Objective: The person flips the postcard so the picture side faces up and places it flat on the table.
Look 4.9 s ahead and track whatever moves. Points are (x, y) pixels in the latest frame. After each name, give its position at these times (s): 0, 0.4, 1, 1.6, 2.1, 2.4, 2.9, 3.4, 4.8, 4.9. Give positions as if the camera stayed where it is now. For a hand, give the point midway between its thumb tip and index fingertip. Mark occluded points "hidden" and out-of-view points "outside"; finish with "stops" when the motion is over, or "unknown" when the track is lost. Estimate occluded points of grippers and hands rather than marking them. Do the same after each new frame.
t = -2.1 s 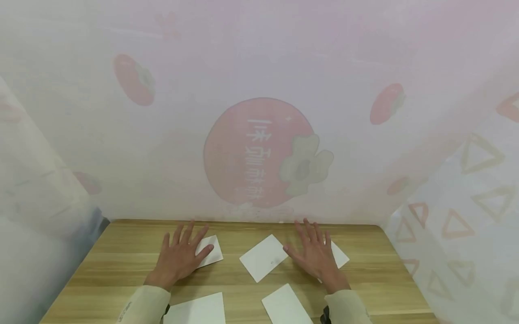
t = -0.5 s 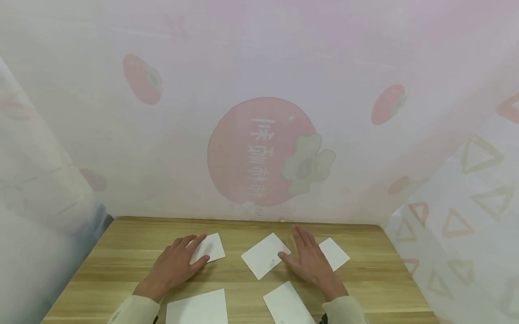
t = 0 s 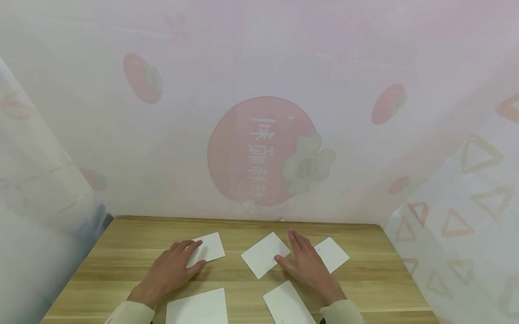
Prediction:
left hand: (195, 249) (192, 253) (190, 258) (184, 264) (184, 268) (183, 272) (180, 277) (176, 283) (172, 304) (172, 305)
right hand: (273, 241) (271, 243) (266, 248) (261, 254) (254, 260) (251, 263) (246, 267) (240, 274) (219, 296) (218, 296)

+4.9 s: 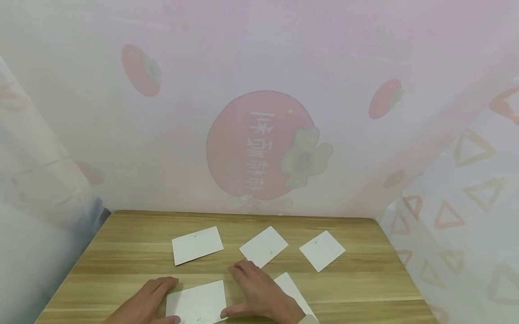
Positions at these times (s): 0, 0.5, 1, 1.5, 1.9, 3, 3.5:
left hand: (172, 297) (170, 301) (168, 307) (169, 309) (169, 311) (167, 316) (169, 312)
right hand: (217, 288) (211, 294) (208, 295) stops

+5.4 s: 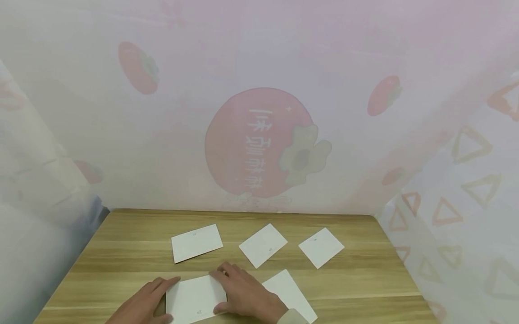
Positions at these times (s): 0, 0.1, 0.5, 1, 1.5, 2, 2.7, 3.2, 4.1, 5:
postcard with dark green front and white back: (195, 300) (195, 299) (196, 298) (196, 296) (196, 295) (196, 293) stops
right hand: (203, 289) (204, 288) (204, 284) (205, 280) (206, 276) (207, 272) (209, 269) (208, 269) (207, 272) (206, 277)

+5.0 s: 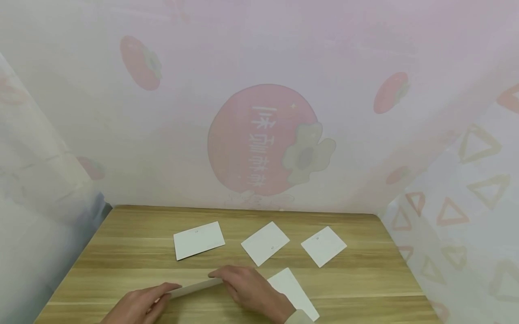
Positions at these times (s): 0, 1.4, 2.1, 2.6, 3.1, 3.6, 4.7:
postcard with dark green front and white back: (195, 287) (197, 293) (198, 298) stops
left hand: (169, 291) (172, 298) (173, 303) (171, 307) (171, 310) (172, 311) (169, 314)
right hand: (208, 275) (205, 283) (206, 291) (205, 294) (205, 297) (205, 301) (204, 304)

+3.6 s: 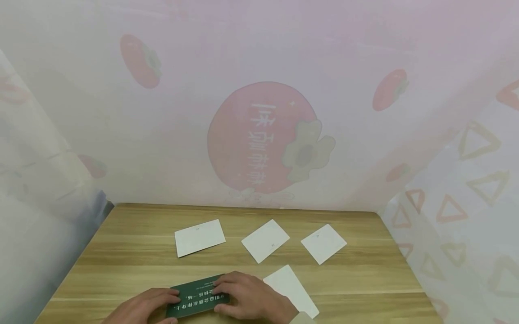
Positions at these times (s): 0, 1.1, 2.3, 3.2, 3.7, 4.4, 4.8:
postcard with dark green front and white back: (197, 296) (196, 294) (200, 296) (209, 297) stops
left hand: (173, 308) (170, 310) (171, 311) (184, 299) (191, 297) (200, 296) (206, 294)
right hand: (206, 297) (205, 300) (209, 297) (221, 292) (227, 292) (237, 291) (242, 292)

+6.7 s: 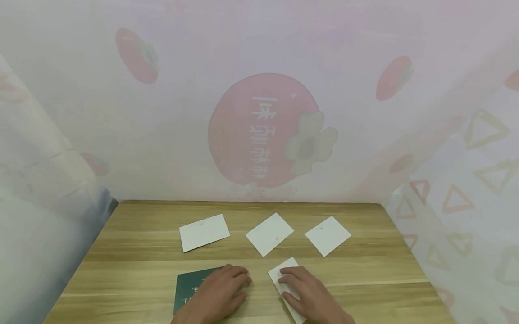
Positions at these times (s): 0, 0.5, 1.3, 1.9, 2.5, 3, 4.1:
left hand: (240, 287) (245, 285) (250, 281) (256, 279) (261, 275) (266, 274) (269, 275)
right hand: (271, 286) (277, 286) (281, 284) (288, 284) (294, 285) (293, 293) (292, 296)

